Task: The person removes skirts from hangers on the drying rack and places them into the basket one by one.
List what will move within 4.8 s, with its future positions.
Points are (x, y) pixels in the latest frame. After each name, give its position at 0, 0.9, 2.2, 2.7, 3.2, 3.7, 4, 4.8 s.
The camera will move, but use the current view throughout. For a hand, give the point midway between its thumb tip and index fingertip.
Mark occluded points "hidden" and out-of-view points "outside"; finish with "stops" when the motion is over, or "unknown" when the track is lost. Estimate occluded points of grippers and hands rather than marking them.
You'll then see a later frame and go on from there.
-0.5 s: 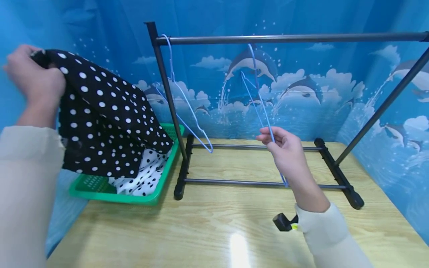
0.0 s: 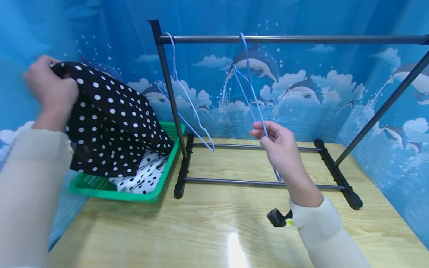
black skirt with white polka dots: (114, 123) (130, 133) (137, 141) (140, 143) (141, 149) (126, 148) stops
light blue wire hanger: (257, 106) (253, 102) (241, 101) (235, 99) (229, 100) (227, 99) (228, 99) (221, 99)
left hand: (62, 67) (98, 97) (109, 123) (129, 111) (141, 118) (152, 125) (155, 132) (154, 134)
right hand: (256, 132) (253, 129) (244, 127) (238, 125) (233, 125) (230, 124) (231, 123) (224, 122)

